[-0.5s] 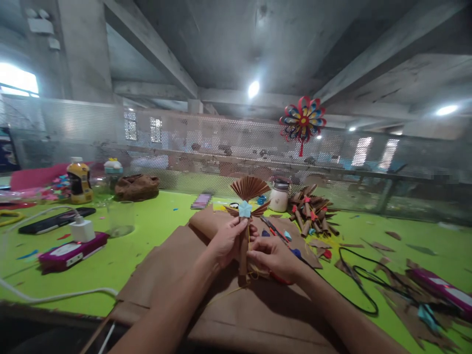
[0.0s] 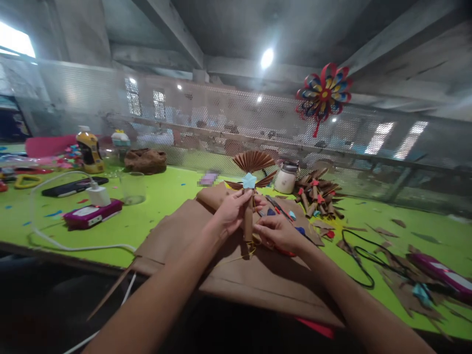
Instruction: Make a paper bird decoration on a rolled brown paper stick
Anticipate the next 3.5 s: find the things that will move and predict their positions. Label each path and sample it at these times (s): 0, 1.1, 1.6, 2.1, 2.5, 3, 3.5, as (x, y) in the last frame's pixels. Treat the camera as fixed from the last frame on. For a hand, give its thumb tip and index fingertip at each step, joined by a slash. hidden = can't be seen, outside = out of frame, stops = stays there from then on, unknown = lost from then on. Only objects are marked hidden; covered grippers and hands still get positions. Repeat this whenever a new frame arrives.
brown paper bird on a rolled stick with yellow string: (249, 195) (240, 190) (237, 190) stops
left hand: (254, 194)/(255, 194) (243, 188)/(244, 190) (240, 187)/(241, 190) (238, 186)/(238, 189) (243, 192)/(240, 193) (243, 191)/(242, 194) (238, 189)/(240, 190)
right hand: (254, 228)/(260, 240) (247, 243)/(251, 255) (249, 247)/(253, 256) (251, 256)/(254, 270) (273, 213)/(272, 228) (243, 228)/(236, 222) (238, 243)/(242, 249)

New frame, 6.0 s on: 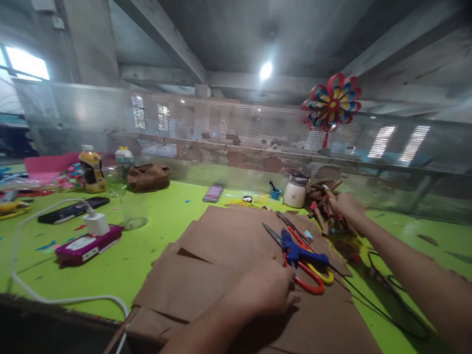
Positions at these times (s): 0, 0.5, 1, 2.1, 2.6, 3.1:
smartphone with a lit pale purple screen: (214, 193) (214, 191) (215, 191) (237, 159) (264, 194) (242, 218)
left hand: (301, 300)/(294, 289) (240, 181)/(238, 183) (219, 196)/(207, 194) (238, 174)/(222, 158) (263, 210)/(240, 185) (240, 230)/(227, 208)

